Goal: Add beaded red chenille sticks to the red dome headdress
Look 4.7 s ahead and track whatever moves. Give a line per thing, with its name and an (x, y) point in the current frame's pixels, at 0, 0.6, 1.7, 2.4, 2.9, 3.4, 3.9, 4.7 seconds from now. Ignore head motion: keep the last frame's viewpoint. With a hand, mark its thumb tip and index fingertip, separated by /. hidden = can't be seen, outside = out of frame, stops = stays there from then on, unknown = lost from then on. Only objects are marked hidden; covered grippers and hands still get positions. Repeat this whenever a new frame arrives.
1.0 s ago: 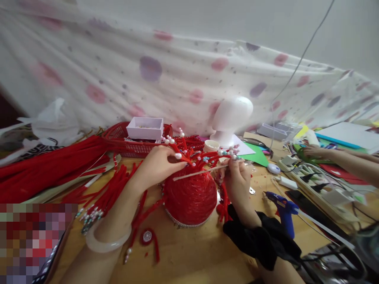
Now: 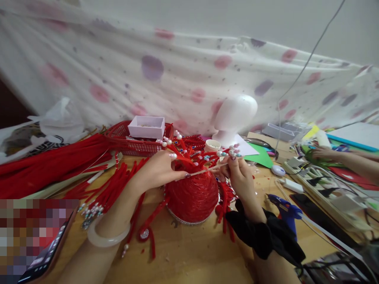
thin wooden stick: (207, 170) (205, 171) (200, 173) (199, 173) (198, 174) (198, 174) (198, 170) (210, 171)
left hand: (188, 171)/(194, 168) (184, 174)/(188, 173) (183, 174)/(193, 168) (184, 174)/(188, 169) (182, 175)/(189, 168) (183, 175)/(190, 165) (181, 173)/(184, 176) (183, 180)/(183, 178)
right hand: (231, 155)/(225, 167) (231, 156)/(224, 167) (224, 159)/(217, 167) (223, 159)/(218, 167) (228, 163)/(220, 168) (223, 160)/(217, 168) (218, 156)/(220, 169) (220, 163)/(218, 168)

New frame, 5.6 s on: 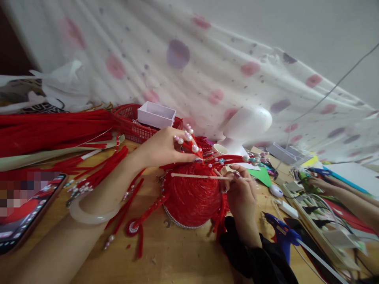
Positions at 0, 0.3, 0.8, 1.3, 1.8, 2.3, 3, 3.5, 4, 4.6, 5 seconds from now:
thin wooden stick: (210, 177) (211, 176) (221, 182) (221, 178) (220, 179) (220, 179) (219, 180) (219, 180) (224, 178) (228, 182) (226, 178)
bunch of red chenille sticks with white and pink beads: (191, 147) (189, 145) (192, 148) (194, 151) (192, 154) (190, 152) (189, 155) (191, 153) (192, 157) (194, 157) (195, 158)
bunch of red chenille sticks with blue and white beads: (230, 159) (231, 159) (238, 159) (235, 160) (235, 160) (235, 159) (231, 161) (233, 160) (234, 158) (234, 159) (235, 161)
left hand: (198, 158)/(196, 154) (196, 159)/(195, 154) (202, 157)/(201, 156) (204, 163)/(205, 162) (208, 160)/(212, 161) (198, 160)/(202, 160) (194, 160)/(197, 165) (200, 158)/(201, 162) (205, 162)/(207, 165) (205, 159)/(205, 163) (204, 165)/(210, 168)
right hand: (233, 174)/(233, 169) (235, 173)/(229, 172) (260, 176)/(249, 183) (251, 173)/(245, 180) (253, 173)/(243, 179) (252, 172)/(243, 179) (251, 174)/(243, 180) (252, 173)/(244, 180) (254, 172)/(241, 178) (234, 175)/(234, 178) (236, 173)/(234, 181)

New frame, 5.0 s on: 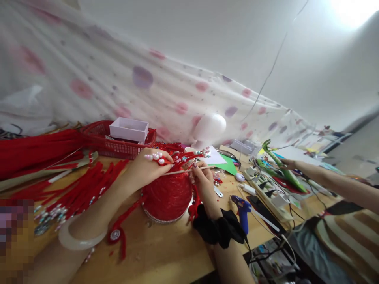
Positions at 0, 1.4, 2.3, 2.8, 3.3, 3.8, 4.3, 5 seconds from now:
bunch of red chenille sticks with white and pink beads: (162, 159) (162, 155) (169, 151) (168, 149) (165, 152) (158, 153) (158, 151) (155, 155)
left hand: (170, 163)/(174, 165) (165, 164)/(166, 168) (170, 162)/(171, 165) (171, 161)/(171, 162) (165, 166)/(169, 167) (166, 170)/(170, 169) (166, 164)/(168, 163) (165, 171)/(170, 169)

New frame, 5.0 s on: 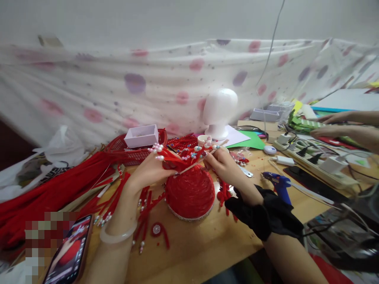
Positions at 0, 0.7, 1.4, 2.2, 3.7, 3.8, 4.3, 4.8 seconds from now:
thin wooden stick: (200, 159) (202, 157) (201, 163) (208, 168) (204, 163) (204, 163) (208, 162) (215, 163)
left hand: (180, 169)/(185, 165) (180, 169)/(186, 165) (181, 168)/(186, 165) (178, 177)/(183, 169) (176, 171)/(175, 172) (176, 171)/(175, 172) (181, 174)/(178, 174) (182, 170)/(179, 175)
right hand: (203, 153)/(212, 169) (205, 152)/(212, 167) (205, 154)/(213, 171) (209, 164)/(209, 170) (207, 164)/(203, 163) (207, 164)/(204, 163) (215, 159)/(212, 161) (224, 159)/(223, 160)

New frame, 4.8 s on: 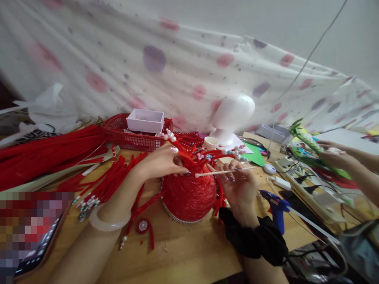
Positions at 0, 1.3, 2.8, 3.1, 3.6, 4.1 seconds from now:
thin wooden stick: (225, 171) (213, 193) (215, 189) stops
bunch of red chenille sticks with white and pink beads: (178, 148) (173, 149) (171, 151) (172, 151) (170, 148) (178, 147)
bunch of red chenille sticks with blue and white beads: (220, 154) (213, 157) (213, 158) (214, 157) (216, 158) (218, 157)
right hand: (237, 169)/(236, 171) (229, 182)/(226, 187) (230, 182)/(228, 186) (232, 183)/(230, 187) (232, 182)/(231, 185) (230, 182)/(228, 187)

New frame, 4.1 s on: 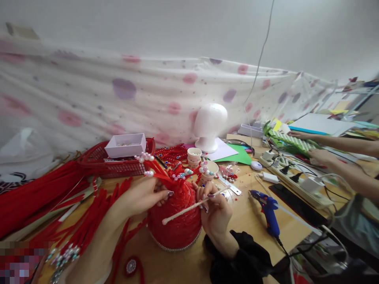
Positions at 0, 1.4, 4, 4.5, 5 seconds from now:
thin wooden stick: (197, 204) (198, 203) (214, 209) (214, 209) (225, 202)
left hand: (170, 192)/(168, 198) (170, 193)/(166, 205) stops

